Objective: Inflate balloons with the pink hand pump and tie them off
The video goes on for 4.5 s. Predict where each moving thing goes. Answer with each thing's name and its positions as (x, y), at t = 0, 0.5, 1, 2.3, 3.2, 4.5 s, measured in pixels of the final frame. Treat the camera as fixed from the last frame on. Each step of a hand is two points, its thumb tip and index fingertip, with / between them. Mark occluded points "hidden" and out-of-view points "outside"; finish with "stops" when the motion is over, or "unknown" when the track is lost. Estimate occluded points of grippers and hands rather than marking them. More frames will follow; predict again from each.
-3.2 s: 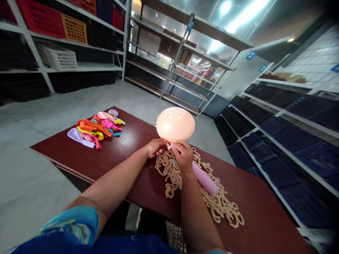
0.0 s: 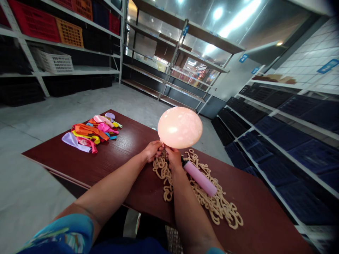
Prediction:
peach balloon: (180, 128) (170, 127) (168, 128) (166, 127) (164, 128) (167, 128)

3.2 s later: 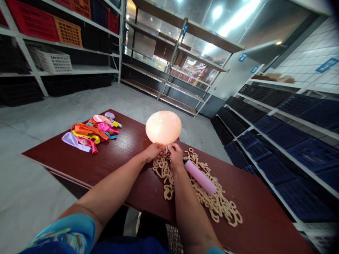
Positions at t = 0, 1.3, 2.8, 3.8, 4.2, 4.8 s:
pink balloon: (104, 127) (104, 127) hidden (163, 141) (155, 138) (143, 133)
pink hand pump: (198, 176) (198, 176) (198, 176) (198, 176) (198, 176) (191, 168)
left hand: (167, 147)/(165, 152) (161, 144)/(160, 148) (116, 124)/(113, 125) (158, 134)/(165, 148) (158, 139)/(160, 140) (149, 131)/(152, 130)
right hand: (169, 145)/(169, 147) (167, 144)/(166, 146) (164, 146)/(164, 145) (163, 144)/(161, 144) (155, 150)/(155, 147) (192, 171)/(198, 168)

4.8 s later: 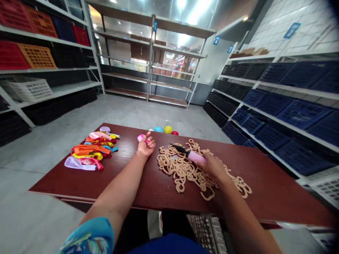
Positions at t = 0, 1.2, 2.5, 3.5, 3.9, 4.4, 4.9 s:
pink balloon: (142, 138) (141, 139) (134, 118) (143, 104) (111, 71) (143, 109) (103, 57)
pink hand pump: (195, 157) (175, 154) (175, 142) (176, 141) (176, 139) (177, 142) (178, 139)
left hand: (147, 134)/(150, 132) (152, 136)/(150, 133) (148, 106)/(148, 118) (162, 105)/(159, 116) (144, 78)/(138, 92) (163, 112)/(162, 124) (147, 75)/(139, 91)
right hand: (197, 160)/(201, 155) (180, 161)/(182, 151) (176, 150)/(179, 145) stops

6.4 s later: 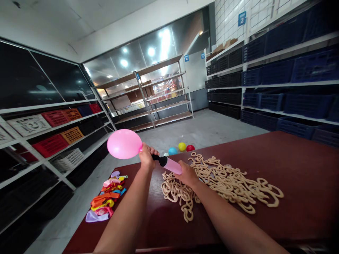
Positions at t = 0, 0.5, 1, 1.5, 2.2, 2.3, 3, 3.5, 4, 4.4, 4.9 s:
pink balloon: (124, 145) (81, 142) (118, 140) (94, 139) (125, 141) (120, 142) (104, 131) (100, 142) (95, 131) (116, 145) (75, 127)
left hand: (144, 141)/(147, 151) (116, 136)/(115, 149) (141, 137)/(144, 147) (125, 136)/(127, 148) (148, 139)/(150, 150) (145, 141)/(147, 151) (134, 132)/(136, 142) (132, 140)/(134, 151) (128, 130)/(130, 141) (143, 143)/(146, 152) (119, 128)/(119, 140)

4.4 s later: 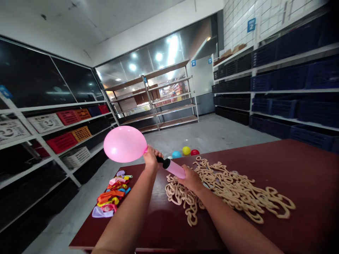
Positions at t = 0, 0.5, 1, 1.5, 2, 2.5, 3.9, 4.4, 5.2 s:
pink balloon: (125, 145) (91, 127) (127, 143) (85, 127) (127, 140) (82, 127) (118, 137) (101, 138) (121, 150)
left hand: (150, 144)/(153, 153) (129, 129)/(129, 140) (152, 142)/(154, 152) (127, 129)/(127, 141) (153, 142)/(156, 152) (126, 130)/(128, 142) (145, 139)/(148, 148) (135, 139)/(138, 149) (149, 148)/(152, 156)

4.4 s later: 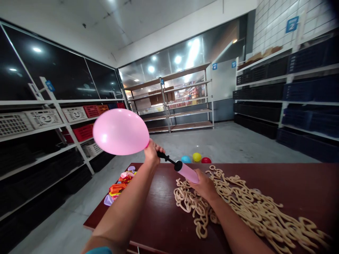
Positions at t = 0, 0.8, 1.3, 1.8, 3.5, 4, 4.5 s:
pink balloon: (121, 132) (137, 146) (117, 141) (140, 164) hidden (202, 156) (186, 149)
pink hand pump: (183, 170) (186, 173) (191, 171) (198, 181) (208, 193) stops
left hand: (151, 137)/(152, 147) (162, 148)/(165, 157) (146, 142)/(147, 150) (165, 163)/(166, 168) unknown

